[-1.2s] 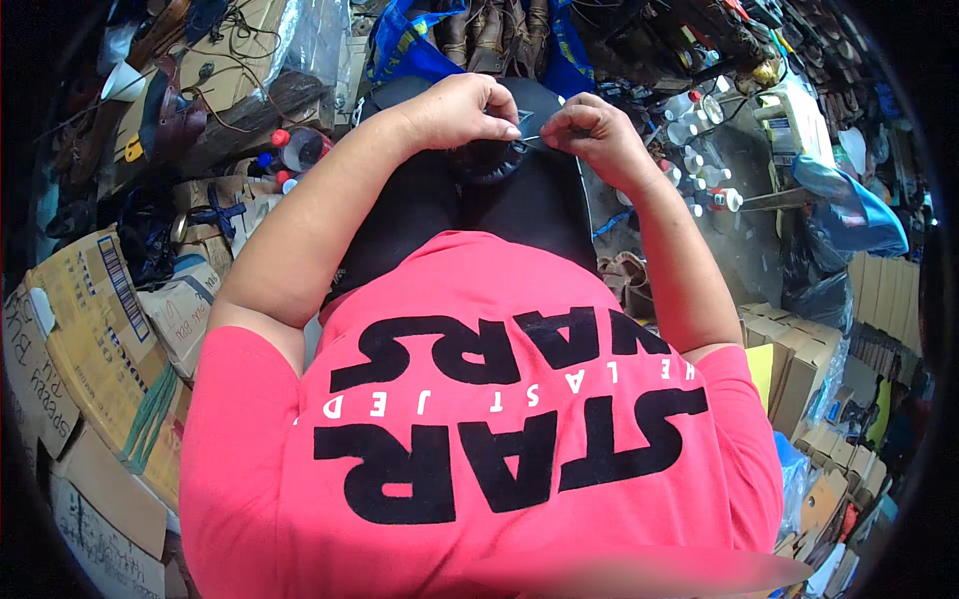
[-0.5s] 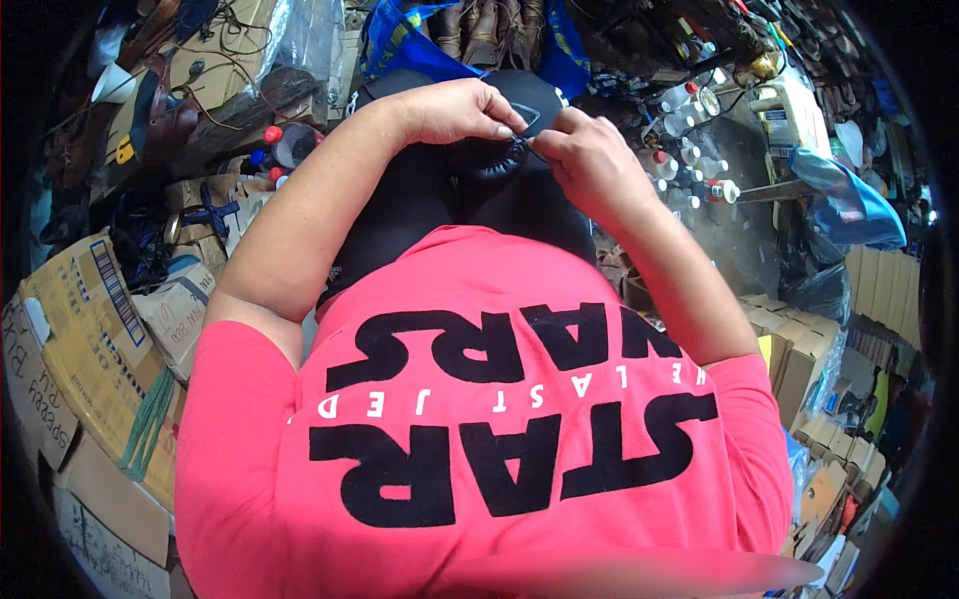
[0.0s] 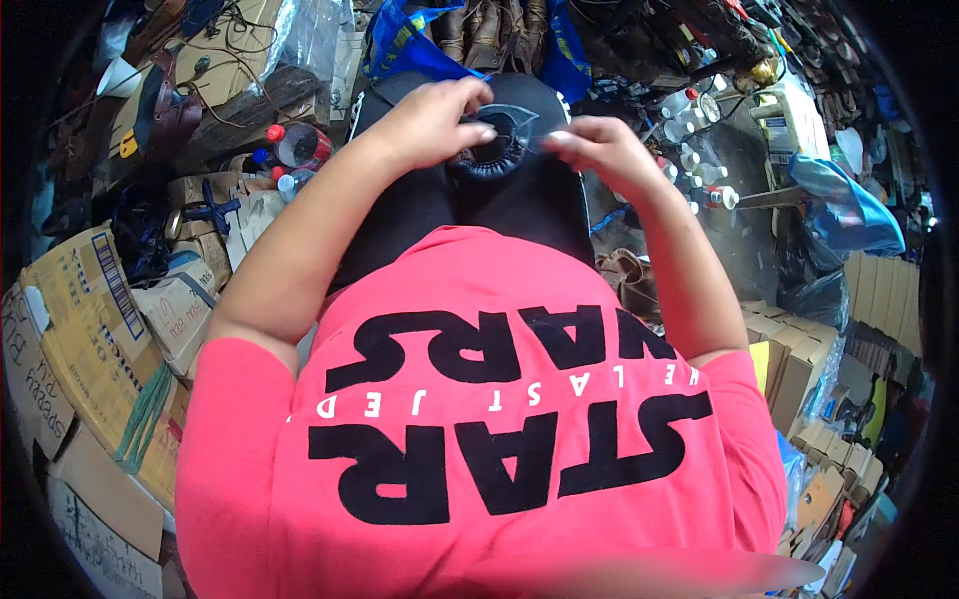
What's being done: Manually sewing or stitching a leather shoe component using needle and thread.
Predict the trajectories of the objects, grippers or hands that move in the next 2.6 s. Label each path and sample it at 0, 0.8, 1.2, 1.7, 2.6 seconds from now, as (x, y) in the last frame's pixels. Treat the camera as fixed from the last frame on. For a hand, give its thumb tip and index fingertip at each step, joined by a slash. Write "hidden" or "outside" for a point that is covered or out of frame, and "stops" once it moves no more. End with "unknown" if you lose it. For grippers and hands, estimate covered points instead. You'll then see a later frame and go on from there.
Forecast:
left hand: (482, 131)/(481, 109) (290, 39)/(299, 60) (499, 105)/(496, 95) (524, 124)/(524, 122) (527, 129)/(534, 125)
right hand: (553, 145)/(551, 147) (686, 231)/(671, 232) (569, 121)/(571, 125) (578, 154)/(573, 149) (548, 138)/(547, 130)

